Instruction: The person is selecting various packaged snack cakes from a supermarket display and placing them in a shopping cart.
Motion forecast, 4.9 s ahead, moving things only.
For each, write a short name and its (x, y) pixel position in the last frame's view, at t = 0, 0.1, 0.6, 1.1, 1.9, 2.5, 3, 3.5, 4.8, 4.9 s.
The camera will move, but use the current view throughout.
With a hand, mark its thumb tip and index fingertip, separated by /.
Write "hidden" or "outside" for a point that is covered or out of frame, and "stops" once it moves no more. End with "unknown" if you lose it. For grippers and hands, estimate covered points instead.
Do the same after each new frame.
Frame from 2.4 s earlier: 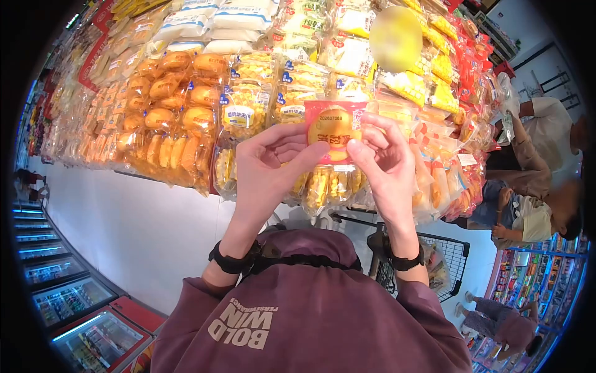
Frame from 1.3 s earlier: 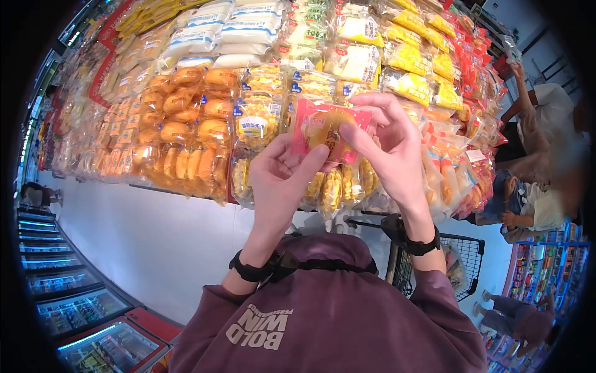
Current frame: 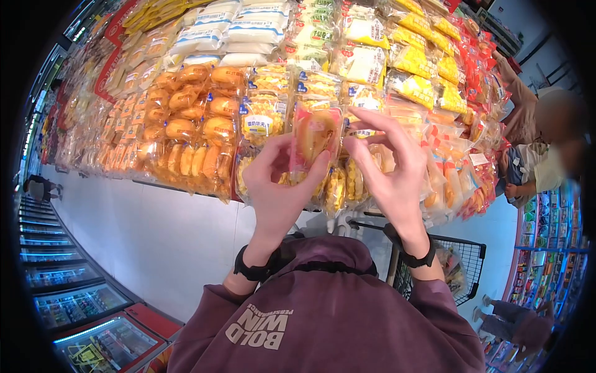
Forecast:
pink-wrapped round pork floss cake: (316, 138) (329, 141) (339, 134) (322, 147) (331, 132) (306, 137) (308, 137) (310, 134) (324, 135) (321, 133)
left hand: (323, 159)/(306, 130) (324, 164)/(317, 136) (320, 155)/(302, 122) (317, 161)/(308, 131) (299, 162)/(289, 133) (303, 151)/(292, 128) (309, 160)/(292, 125) (303, 148)/(293, 127) (323, 150)/(313, 131) (323, 148)/(308, 137)
right hand: (351, 144)/(360, 107) (340, 154)/(346, 116) (350, 133)/(349, 109) (331, 160)/(337, 129) (336, 128)/(335, 101) (321, 133)/(322, 106) (322, 130)/(324, 100) (329, 135)/(331, 100) (348, 140)/(360, 103) (351, 146)/(364, 102)

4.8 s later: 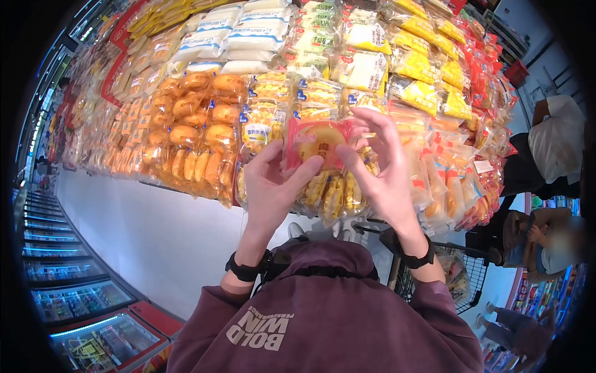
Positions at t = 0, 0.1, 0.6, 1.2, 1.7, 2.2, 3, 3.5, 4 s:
pink-wrapped round pork floss cake: (320, 145) (317, 143) (374, 177) (504, 172) (498, 162) (496, 166) (501, 164) stops
left hand: (317, 162)/(308, 142) (317, 159)/(303, 148) (379, 197)/(372, 162) (358, 183)/(363, 161) (369, 175)/(376, 154) (370, 173)/(374, 154) (352, 254)/(365, 252) (369, 237)/(386, 228) (373, 224)/(388, 220)
right hand: (341, 152)/(354, 114) (344, 158)/(358, 113) (391, 187)/(396, 142) (506, 175)/(512, 164) (502, 165)/(505, 146) (504, 162)/(506, 157) (516, 197)/(514, 198) (495, 167)/(503, 158) (505, 160)/(508, 156)

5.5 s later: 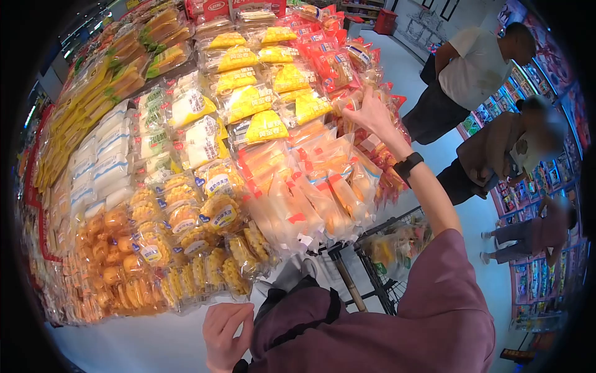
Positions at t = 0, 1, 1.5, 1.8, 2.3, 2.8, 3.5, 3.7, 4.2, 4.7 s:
clear-wrapped waffle with white and yellow label: hidden hidden hidden hidden hidden hidden hidden (376, 245) (410, 242) (280, 259)
left hand: (249, 314)/(251, 308) (330, 291)/(340, 279) (359, 275)/(357, 272) unknown
right hand: (339, 111)/(367, 88) (385, 253)/(387, 264) (339, 284)/(341, 281) unknown

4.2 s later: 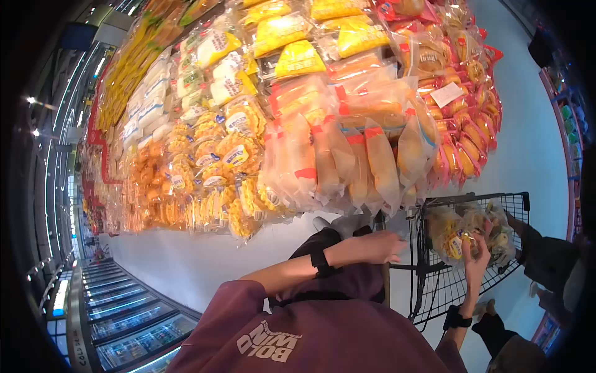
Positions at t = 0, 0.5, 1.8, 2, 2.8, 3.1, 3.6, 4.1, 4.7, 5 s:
clear-wrapped waffle with white and yellow label: (461, 244) (202, 236) (136, 226) (138, 226) (133, 232) (134, 242) (136, 240) (135, 241) (143, 231) (142, 235)
left hand: (397, 264)/(394, 250) (219, 245)/(219, 217) (125, 215)/(134, 218) (126, 213)/(134, 216) (146, 235)/(133, 223) (144, 241)/(135, 237) (143, 238)/(138, 241) (140, 238)/(134, 244) (149, 235)/(146, 216) (159, 240)/(151, 225)
right hand: (465, 242)/(470, 236) (217, 217)/(221, 175) (138, 194)/(148, 199) (138, 193)/(148, 199) (147, 218)/(137, 218) (158, 231)/(143, 237) (164, 236)/(154, 241) (166, 237)/(160, 240) (158, 233)/(153, 201) (157, 237)/(143, 208)

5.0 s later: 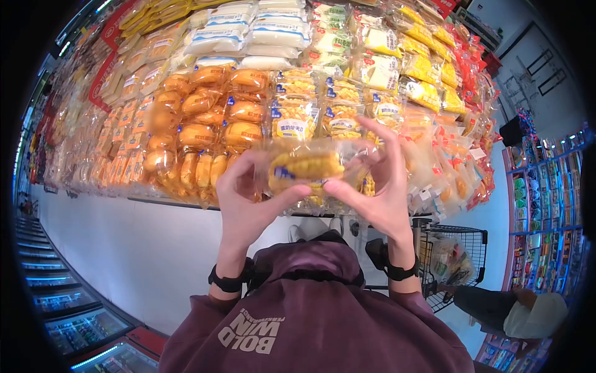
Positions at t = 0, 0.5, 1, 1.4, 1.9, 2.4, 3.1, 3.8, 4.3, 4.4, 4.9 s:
clear-wrapped waffle with white and yellow label: (309, 168) (313, 204) (293, 133) (293, 132) (297, 130) (296, 131) stops
left hand: (301, 192)/(287, 164) (300, 218)/(292, 186) (286, 159)/(261, 123) (290, 153)/(270, 114) (301, 162)/(310, 143) (297, 159)/(301, 139) (305, 160)/(303, 141) (372, 244)/(391, 237) (432, 260)/(441, 255) (428, 261)/(431, 258) (414, 259)/(417, 254)
right hand: (327, 183)/(350, 128) (325, 217)/(330, 189) (295, 142)/(315, 112) (314, 162)/(301, 131) (346, 139)/(346, 112) (348, 136)/(351, 120) (346, 134)/(349, 117) (448, 179)/(452, 174) (439, 258)/(440, 258) (428, 263)/(429, 261) (444, 254)/(441, 256)

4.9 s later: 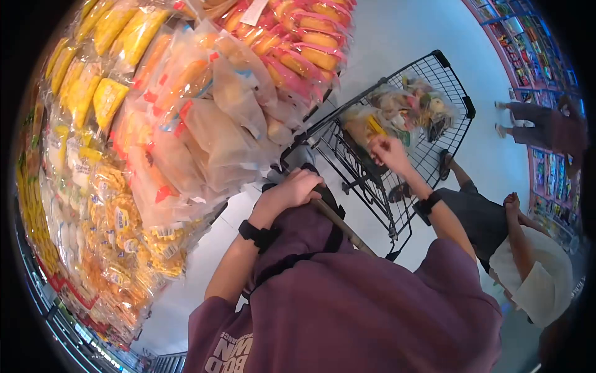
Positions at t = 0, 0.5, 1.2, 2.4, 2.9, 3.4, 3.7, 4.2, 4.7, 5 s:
orange bun packet with blue heart logo: hidden hidden (391, 135) (133, 328) (134, 336) (136, 330) (135, 333) (142, 333) (127, 321) (133, 323)
left hand: (317, 198)/(321, 185) (315, 197)/(325, 183) (320, 201)/(324, 188) (135, 334)/(127, 321) (144, 337)/(126, 336) (135, 332)/(130, 324) (139, 336)/(127, 323) (149, 331)/(132, 334) (129, 326)/(116, 314) (142, 327)/(121, 312)
right hand: (371, 147)/(369, 150) (374, 141)/(368, 137) (391, 139)/(393, 129) (130, 332)/(120, 316) (142, 337)/(123, 332) (128, 332)/(122, 318) (134, 340)/(123, 326) (149, 330)/(132, 335) (137, 333)/(108, 337) (145, 325)/(123, 325)

